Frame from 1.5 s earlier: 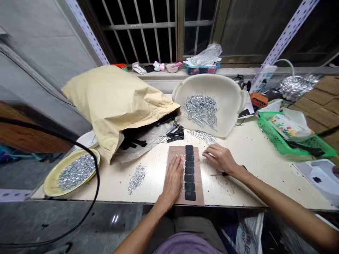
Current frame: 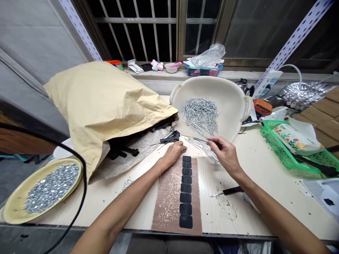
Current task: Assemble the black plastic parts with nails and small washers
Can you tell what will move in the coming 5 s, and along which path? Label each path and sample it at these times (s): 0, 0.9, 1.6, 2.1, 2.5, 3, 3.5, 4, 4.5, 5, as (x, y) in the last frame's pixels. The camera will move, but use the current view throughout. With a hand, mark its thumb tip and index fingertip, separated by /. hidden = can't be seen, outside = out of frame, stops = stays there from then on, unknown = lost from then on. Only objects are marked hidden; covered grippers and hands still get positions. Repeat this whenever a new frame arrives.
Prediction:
black plastic part with nail: (218, 146) (230, 179) (235, 196) (229, 199) (224, 198) (220, 181) (217, 171) (212, 187) (214, 187) hidden
left hand: (186, 151)/(186, 153) (192, 162)/(192, 161) (192, 175)/(191, 171) (193, 179)/(191, 177) (191, 181)/(188, 181) (183, 174)/(184, 168) (175, 172)/(177, 166) stops
right hand: (211, 143)/(207, 140) (204, 169)/(199, 164) (204, 180)/(203, 178) (202, 184)/(198, 181) (199, 187)/(197, 185) (201, 171)/(199, 171) (198, 177)/(197, 179) (193, 184)/(192, 186) (194, 185)/(192, 187) (189, 161)/(188, 160)

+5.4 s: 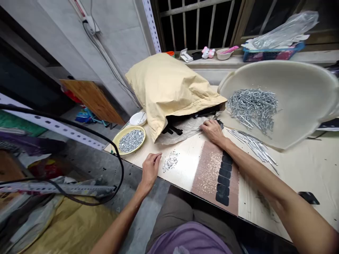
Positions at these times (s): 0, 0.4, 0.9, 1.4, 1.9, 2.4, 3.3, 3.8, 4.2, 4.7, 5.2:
black plastic part with nail: (216, 125) (226, 147) (213, 180) (216, 178) (222, 176) (222, 175) (225, 176) (252, 182) (264, 163) (257, 182) (263, 159)
left hand: (161, 156)/(164, 154) (163, 172)/(165, 170) (167, 170)/(168, 170) (183, 162)/(183, 161) (188, 162)/(188, 160) (190, 161)/(189, 159) (196, 161)/(196, 161) (218, 163)/(218, 162) (214, 158)/(213, 153) (214, 159)/(213, 154) (212, 157)/(212, 154)
right hand: (203, 128)/(201, 128) (212, 141)/(208, 137) (195, 170)/(191, 166) (197, 168)/(193, 164) (199, 167)/(197, 165) (199, 166)/(200, 167) (204, 167)/(204, 165) (230, 169)/(227, 168) (239, 160)/(238, 161) (235, 173)/(232, 176) (239, 157)/(235, 158)

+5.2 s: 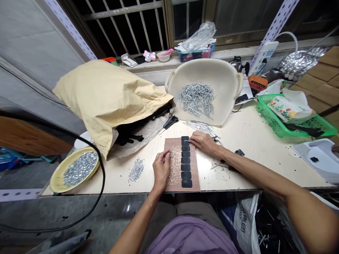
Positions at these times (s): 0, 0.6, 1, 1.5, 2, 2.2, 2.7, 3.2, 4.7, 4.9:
black plastic part with nail: (206, 142) (230, 161) hidden hidden hidden (249, 170) stops
black plastic part with nail: hidden hidden (166, 124) (167, 125) (163, 150) (168, 165) (181, 166) (183, 167) (210, 155) (209, 155)
left hand: (170, 155)/(171, 152) (169, 156)/(170, 152) (160, 165)/(162, 160) (127, 186)/(129, 183) (127, 178)/(131, 177) (137, 170)/(140, 168) (149, 168)/(151, 165) (154, 165)/(156, 164) (171, 160)/(173, 156) (173, 161)/(175, 157)
right hand: (191, 146)/(190, 148) (209, 162)/(211, 163) (168, 132)/(169, 132) (166, 135)/(167, 134) (153, 153)/(150, 151) (151, 169)/(149, 166) (161, 167)/(160, 166) (163, 167)/(166, 166) (193, 151)/(194, 153) (191, 152)/(193, 153)

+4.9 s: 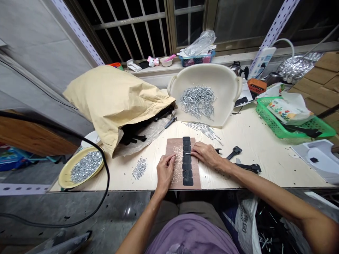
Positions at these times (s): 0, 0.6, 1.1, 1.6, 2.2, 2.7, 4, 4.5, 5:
black plastic part with nail: (209, 152) (207, 141) (206, 152) (210, 151) hidden hidden (238, 162) stops
black plastic part with nail: (169, 123) (169, 123) (169, 123) (169, 123) (171, 123) (177, 129) (169, 171) stops
left hand: (175, 158)/(177, 155) (173, 157)/(174, 153) (172, 157)/(173, 153) (172, 157)/(173, 153) (147, 169)/(149, 163) (131, 179)/(135, 173) (125, 175)/(129, 171) (131, 174)/(134, 172) (130, 176)/(134, 175)
right hand: (192, 150)/(194, 151) (192, 147)/(192, 149) (191, 152)/(191, 155) (194, 155)/(197, 157) (165, 130)/(162, 130) (165, 131)/(162, 130) (150, 172)/(144, 171) stops

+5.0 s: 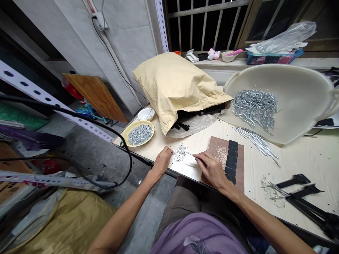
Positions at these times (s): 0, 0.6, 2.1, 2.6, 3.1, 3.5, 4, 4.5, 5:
black plastic part with nail: (212, 166) (210, 167) (221, 165) (225, 165) (227, 168) (232, 170) (240, 172) (242, 175) (240, 177)
left hand: (172, 154)/(175, 155) (173, 154)/(175, 154) (196, 152)/(195, 151) (196, 153)/(195, 153) (198, 154)/(198, 153) (204, 155)/(202, 154) (210, 155)/(207, 155) (213, 155)/(210, 155) (215, 156)/(212, 156)
right hand: (198, 160)/(192, 156) (197, 162)/(191, 158) (204, 156)/(203, 156) (204, 157)/(203, 158) (205, 159)/(205, 158) (210, 160)/(208, 159) (217, 161)/(212, 160) (218, 161)/(216, 163) (217, 160)/(215, 165)

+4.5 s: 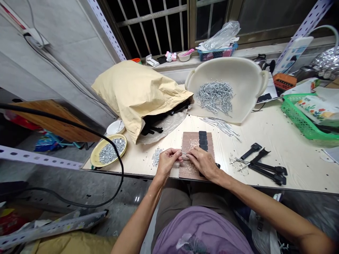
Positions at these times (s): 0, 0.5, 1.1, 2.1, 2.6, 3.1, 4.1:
black plastic part with nail: (207, 162) (205, 164) (212, 159) (217, 159) (224, 155) (231, 146) (229, 139)
left hand: (182, 152)/(181, 152) (184, 152)/(183, 153) (187, 151)/(185, 151) (192, 151)/(190, 151) (194, 145)/(196, 147) (200, 145)/(201, 139) (199, 146)/(200, 138)
right hand: (188, 155)/(188, 158) (187, 155)/(188, 160) (193, 153)/(193, 155) (197, 153)/(196, 154) (206, 150)/(203, 150) (212, 143)/(212, 145) (214, 139)/(213, 143)

